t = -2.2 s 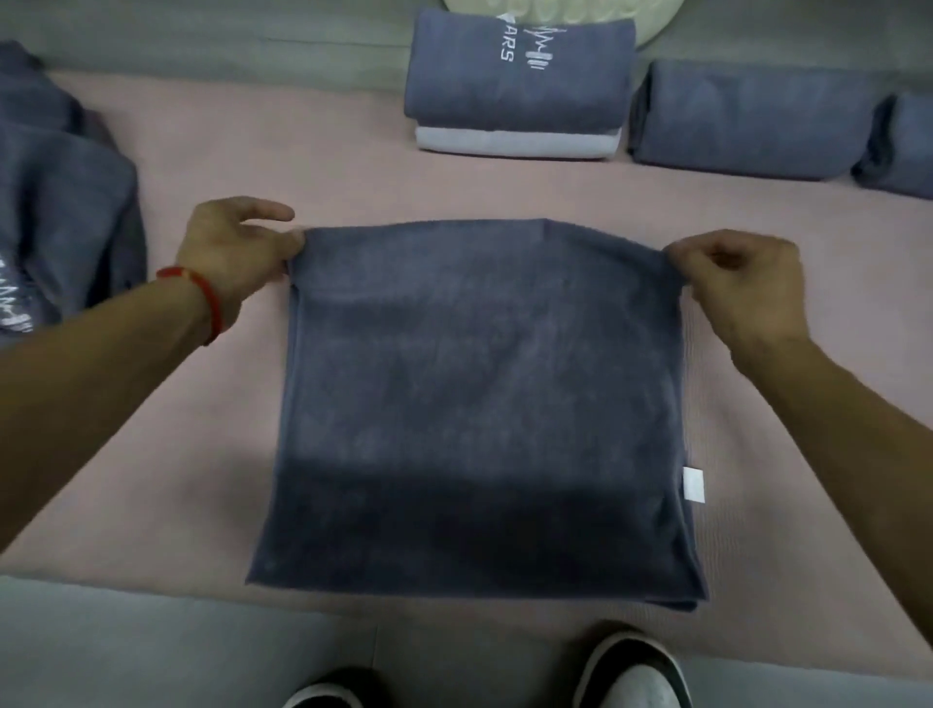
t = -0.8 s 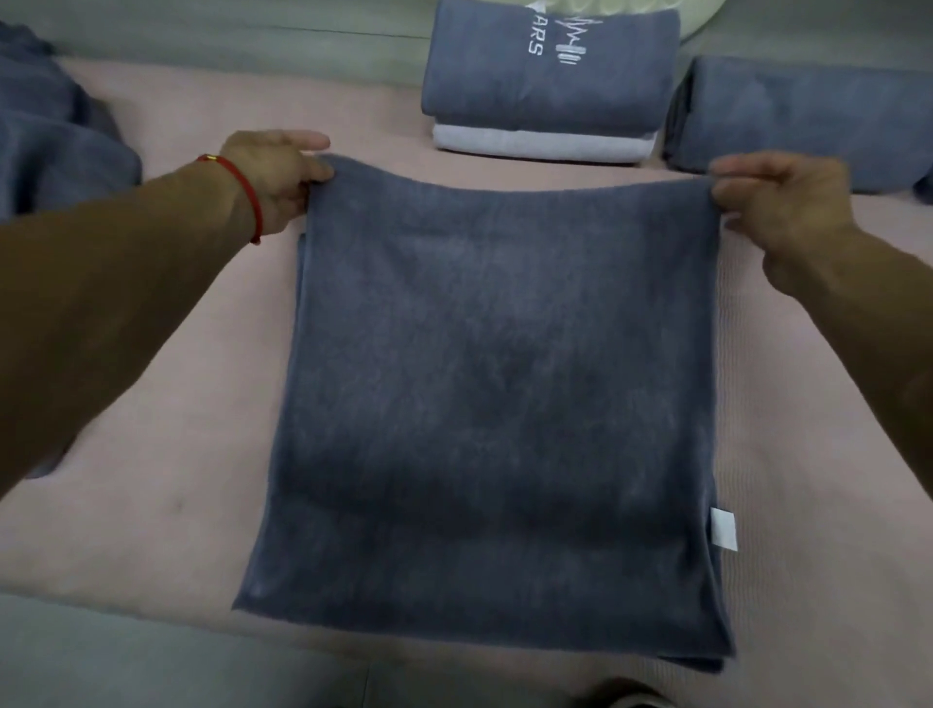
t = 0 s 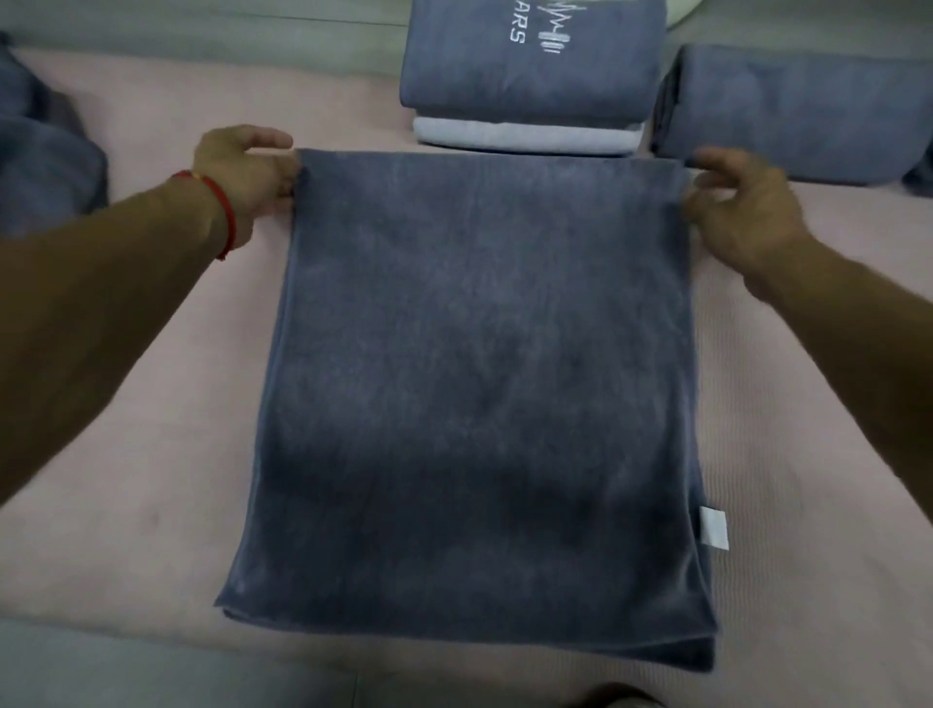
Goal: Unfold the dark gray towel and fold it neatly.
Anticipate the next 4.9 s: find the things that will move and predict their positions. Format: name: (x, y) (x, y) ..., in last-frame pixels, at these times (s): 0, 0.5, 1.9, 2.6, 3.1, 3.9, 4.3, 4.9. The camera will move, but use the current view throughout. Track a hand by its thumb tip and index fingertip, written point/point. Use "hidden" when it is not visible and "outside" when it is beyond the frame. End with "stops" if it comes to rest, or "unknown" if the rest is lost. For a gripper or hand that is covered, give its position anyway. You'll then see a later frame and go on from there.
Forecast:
dark gray towel with white logo: (481, 387) (474, 390) (461, 404) (448, 460) (436, 449) (478, 296) stops
left hand: (305, 162)/(296, 145) (274, 472)/(269, 420) (279, 575)/(246, 526) (221, 655)/(209, 600) (187, 545)/(204, 526) (293, 196)/(292, 212) (371, 222)/(351, 179) (435, 300)/(433, 238)
right hand: (685, 192)/(691, 164) (674, 472)/(700, 430) (669, 609)/(711, 577) outside/(694, 651) (748, 603)/(731, 558) (668, 219)/(676, 228) (594, 230)/(622, 180) (586, 292)/(615, 230)

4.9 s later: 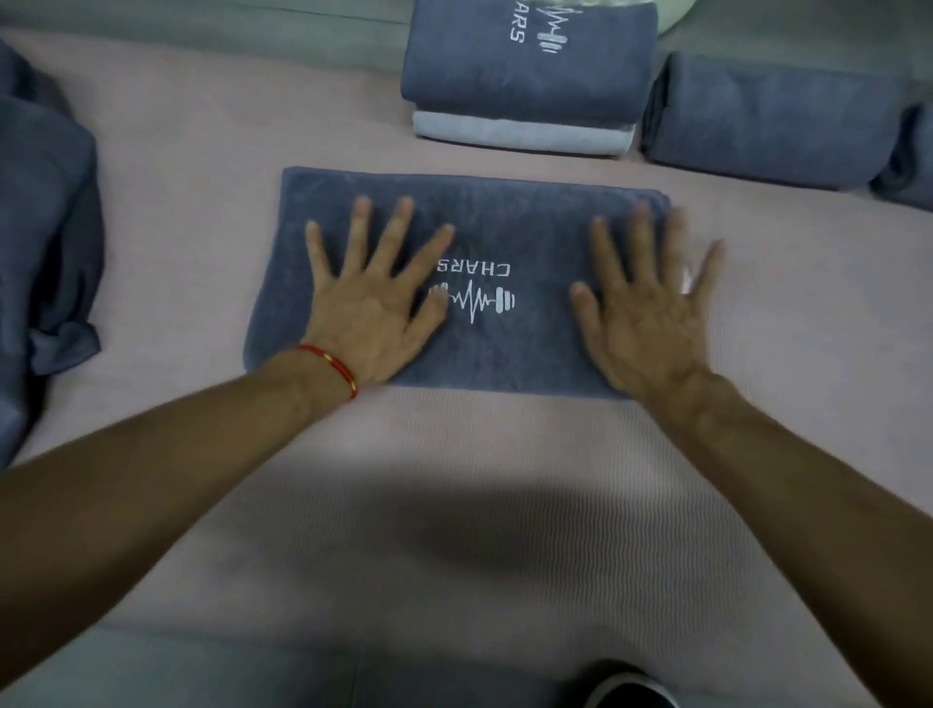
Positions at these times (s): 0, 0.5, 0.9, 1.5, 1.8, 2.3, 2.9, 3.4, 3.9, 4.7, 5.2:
dark gray towel with white logo: (478, 285) (470, 289) (468, 280) (467, 281) (428, 285) (359, 285) (367, 277) (404, 274) (499, 316) (473, 372) (462, 355)
left hand: (436, 289)/(433, 228) (395, 316)/(386, 250) (516, 338)/(515, 273) (490, 347)/(496, 286) (424, 319)/(426, 270) (296, 286)/(288, 282) (271, 292)/(263, 283) (312, 297)/(287, 263) (446, 422)/(475, 357) (361, 355)/(335, 361) (373, 316)/(341, 327)
right hand: (582, 282)/(609, 224) (622, 335)/(673, 287) (613, 282)/(661, 265) (664, 268)/(663, 278) (570, 204)/(576, 220) (353, 263)/(329, 245) (425, 241)/(428, 212) (464, 209)/(501, 170) (604, 370)/(668, 288) (570, 335)/(577, 333) (538, 335)/(580, 269)

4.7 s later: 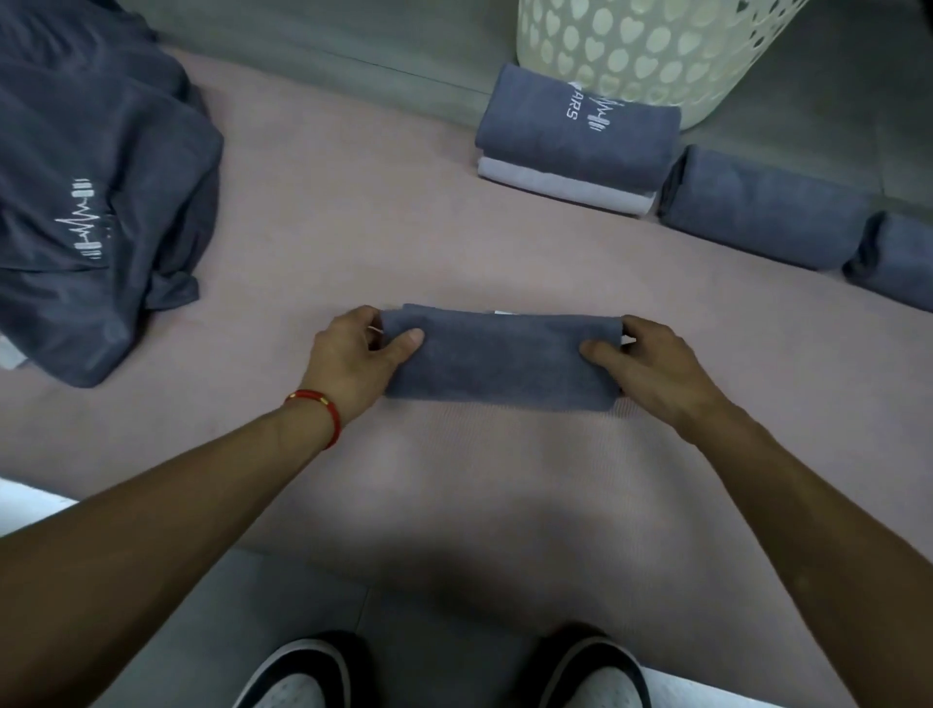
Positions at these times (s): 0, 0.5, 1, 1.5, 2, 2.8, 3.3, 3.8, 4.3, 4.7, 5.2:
dark gray towel with white logo: (503, 359) (495, 346) (493, 350) (500, 353) (509, 356) (932, 173) (805, 198) (767, 200) (769, 203) (752, 218) (744, 224)
left hand: (416, 330)/(392, 334) (427, 304)/(396, 312) (416, 303)/(396, 315) (426, 317)/(395, 324) (422, 320)/(413, 314) (862, 50)/(840, 70) (751, 122)/(732, 126) (716, 135)/(692, 126) (798, 196)/(792, 151) (788, 227)/(759, 168) (774, 236)/(749, 181)
right hand: (586, 340)/(591, 341) (562, 333)/(601, 288) (489, 367)/(504, 315) (572, 338)/(616, 326) (587, 351)/(586, 360) outside outside/(932, 191) (900, 158)/(890, 178) (893, 159)/(909, 168) (797, 190)/(800, 170) (786, 199)/(790, 179)

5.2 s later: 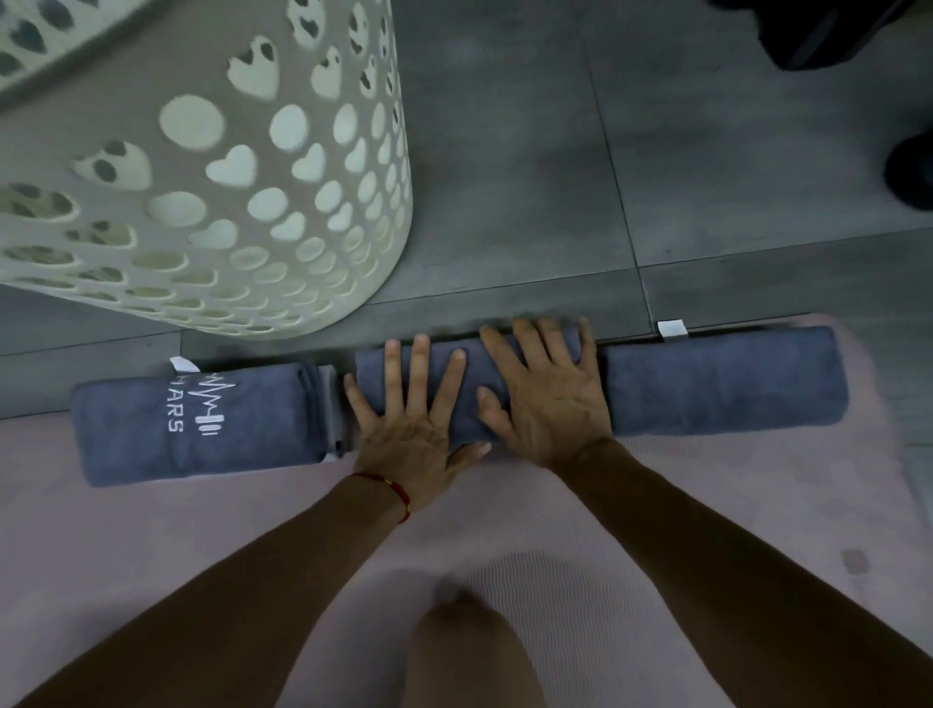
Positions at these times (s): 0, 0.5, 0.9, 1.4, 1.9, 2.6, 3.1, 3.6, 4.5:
dark gray towel with white logo: outside outside outside outside outside outside outside outside (27, 653)
left hand: (486, 438)/(451, 358) (384, 525)/(388, 438) outside/(102, 645) outside/(25, 680) outside/(72, 660) outside outside outside outside
right hand: (485, 388)/(498, 334) (470, 400)/(485, 333) (159, 681)/(96, 633) outside/(110, 624) (125, 698)/(105, 622) outside outside outside outside

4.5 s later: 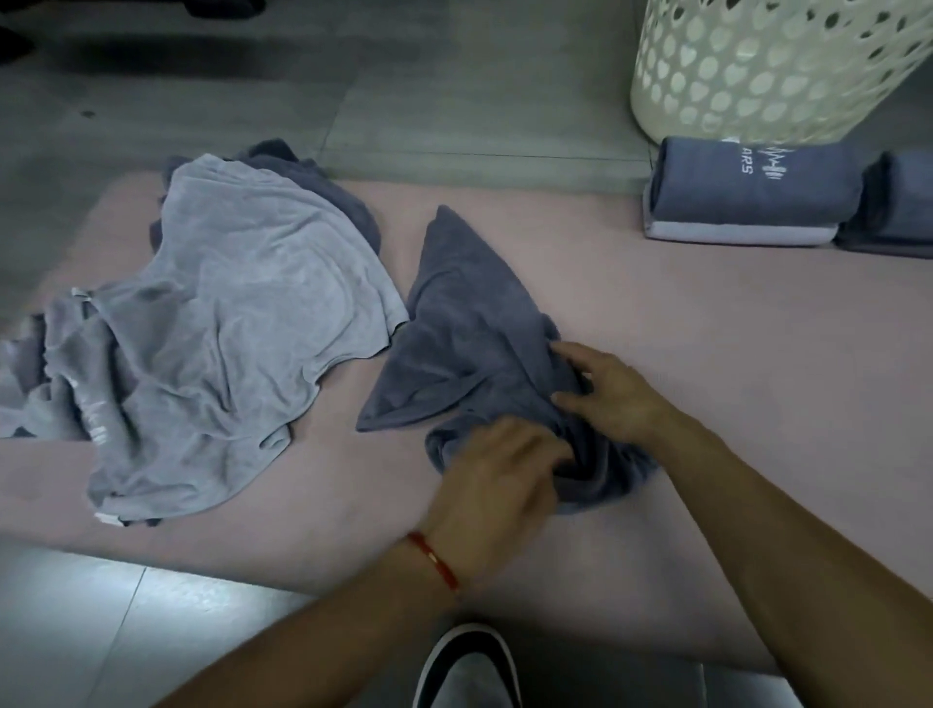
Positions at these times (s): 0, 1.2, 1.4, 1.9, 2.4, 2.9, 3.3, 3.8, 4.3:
dark gray towel with white logo: (488, 365) (602, 431) (596, 450) (577, 437) (715, 378) (811, 430) (701, 462) (851, 447) (831, 447)
left hand: (538, 468)/(561, 453) (526, 394)/(546, 319) (582, 432)/(608, 359) (564, 301)/(586, 297) (728, 99)/(759, 86) outside (914, 324)/(926, 324) outside outside
right hand: (551, 396)/(546, 347) (720, 377)/(691, 373) (748, 379)/(749, 370) (751, 509)/(754, 493) outside outside outside outside outside

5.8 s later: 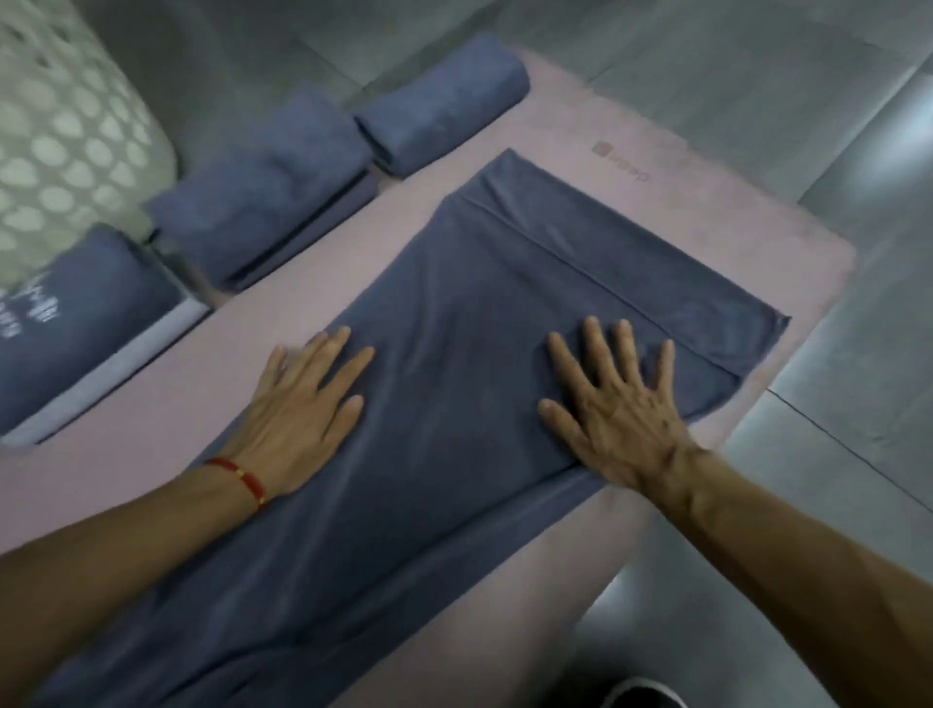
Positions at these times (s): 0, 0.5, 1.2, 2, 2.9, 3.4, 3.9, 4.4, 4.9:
dark gray towel with white logo: (430, 438) (353, 484) (273, 602) (256, 583) (231, 649) (236, 644) (308, 542) (265, 605) (251, 618)
left hand: (355, 396)/(361, 353) outside/(57, 687) outside outside outside outside outside outside/(121, 707) outside
right hand: (546, 396)/(559, 336) (208, 625)/(174, 552) outside outside outside outside (177, 652)/(137, 599) outside outside

